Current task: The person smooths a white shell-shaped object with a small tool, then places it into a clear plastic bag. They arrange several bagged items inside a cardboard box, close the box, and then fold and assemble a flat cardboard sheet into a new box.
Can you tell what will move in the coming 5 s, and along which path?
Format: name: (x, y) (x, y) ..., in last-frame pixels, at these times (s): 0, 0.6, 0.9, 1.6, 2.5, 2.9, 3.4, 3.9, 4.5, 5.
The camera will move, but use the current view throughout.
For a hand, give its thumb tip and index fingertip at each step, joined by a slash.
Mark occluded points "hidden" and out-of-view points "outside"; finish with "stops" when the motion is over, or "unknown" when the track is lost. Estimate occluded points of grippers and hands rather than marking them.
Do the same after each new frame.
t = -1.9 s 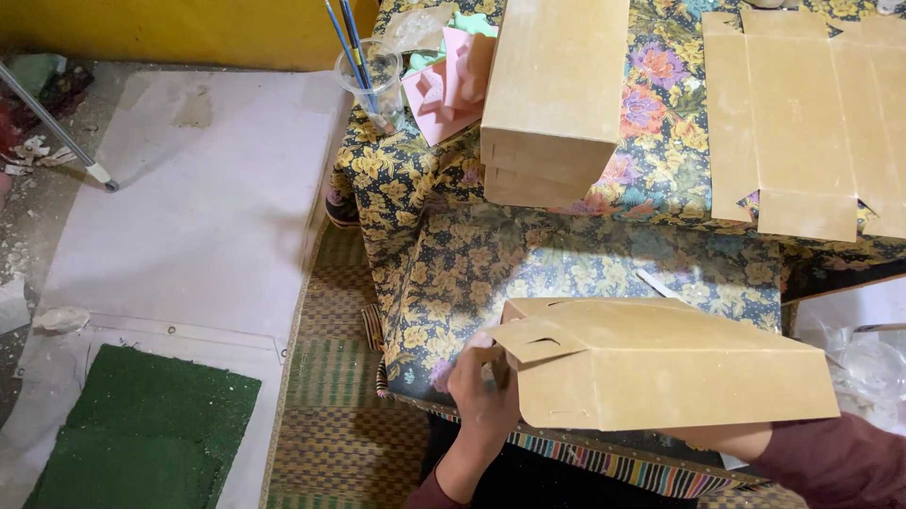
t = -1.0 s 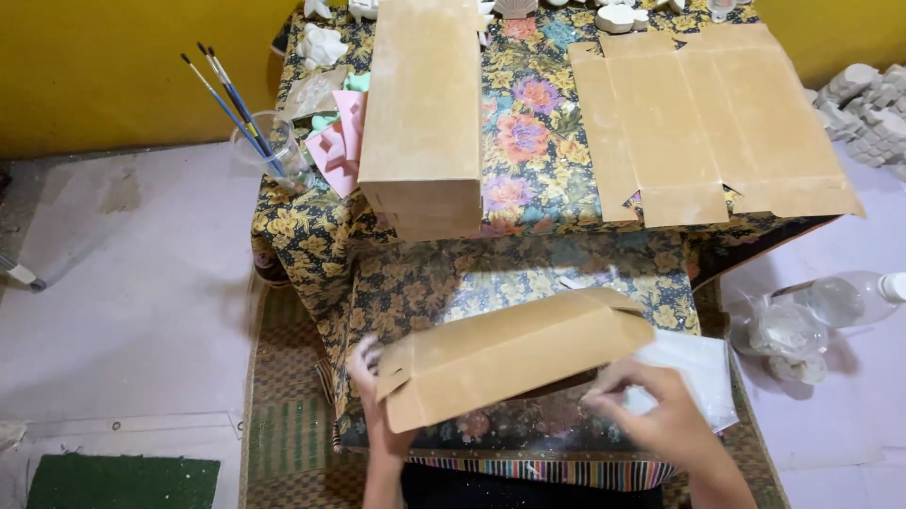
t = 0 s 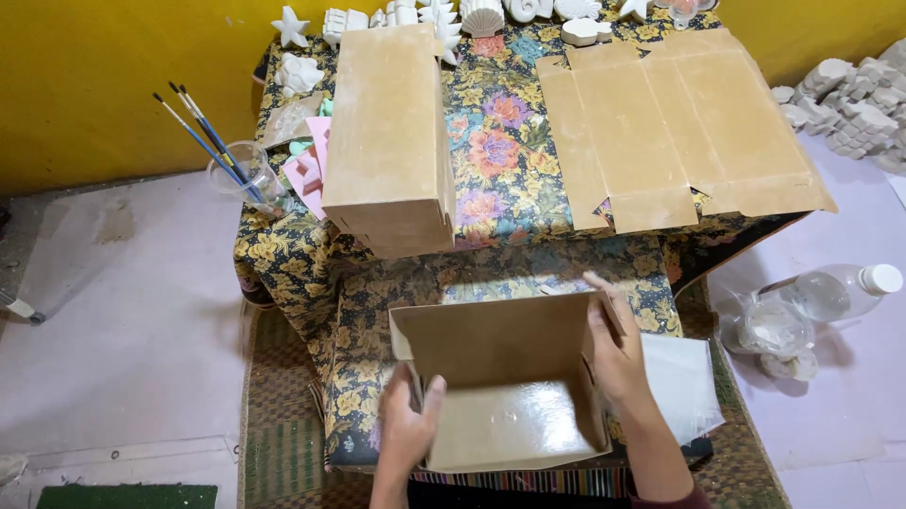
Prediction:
brown cardboard box with hinged lid: (503, 382) (504, 383) (507, 383) (479, 378) (474, 365) (483, 369) (481, 373) (479, 375) (521, 335) (501, 333)
left hand: (436, 380)/(427, 380) (390, 393)/(356, 362) (536, 440)/(528, 415) (580, 347)/(553, 313) (543, 327)/(537, 327) (563, 337)/(563, 328) (555, 346)/(555, 333) (553, 357)/(545, 338) (515, 452)/(520, 442) (409, 353)/(398, 333)
right hand: (593, 306)/(578, 283) (588, 307)/(582, 273) (615, 294)/(614, 327) (579, 341)/(570, 318) (566, 304)/(560, 306) (569, 319)/(567, 316) (569, 331)/(568, 322) (578, 347)/(576, 334) (620, 287)/(620, 270) (563, 290)/(585, 263)

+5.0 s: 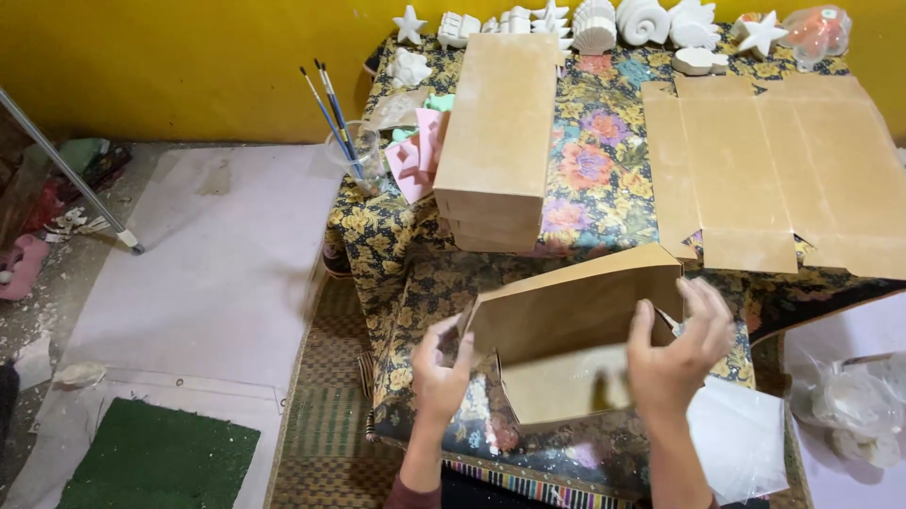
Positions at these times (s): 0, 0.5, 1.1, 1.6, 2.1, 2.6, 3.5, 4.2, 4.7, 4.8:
brown cardboard box with hinged lid: (569, 336) (583, 333) (588, 332) (585, 324) (588, 334) (586, 336) (587, 332) stops
left hand: (472, 337)/(464, 318) (467, 341)/(471, 328) (485, 324)/(485, 324) (492, 322)/(486, 324) (486, 319)/(484, 323) (478, 325)/(472, 314) (485, 317)/(469, 304) (445, 313)/(420, 298) (468, 309)/(455, 283) (484, 316)/(465, 280)
right hand: (643, 306)/(672, 283) (500, 326)/(498, 328) (504, 329)/(504, 334) (503, 320)/(508, 325) (491, 336)/(498, 335) (504, 334)/(499, 328) (506, 323)/(507, 326) (481, 431)/(495, 390) (519, 405)/(540, 352) (534, 394)/(548, 348)

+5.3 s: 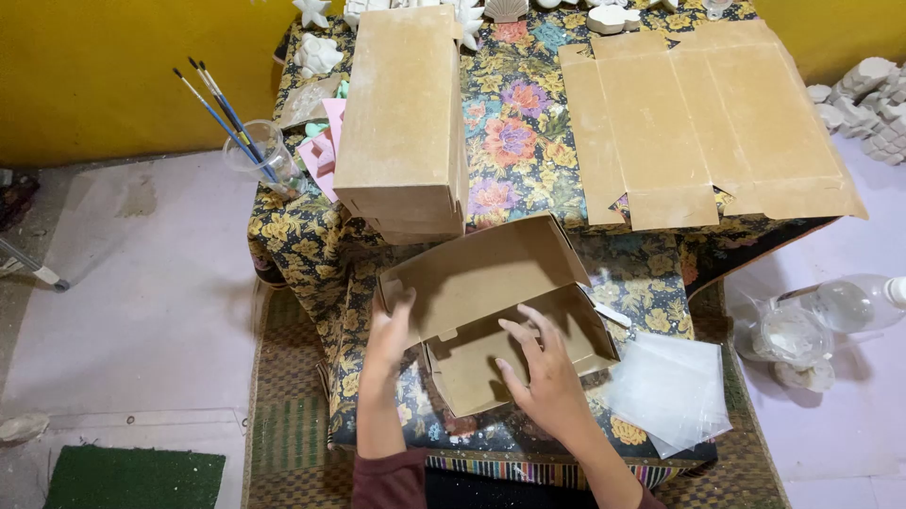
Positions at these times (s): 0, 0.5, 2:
left hand: (412, 285)/(392, 284) (402, 300)/(395, 298) (434, 322)/(391, 344)
right hand: (498, 360)/(502, 323) (474, 372)/(455, 332) (537, 324)/(536, 282)

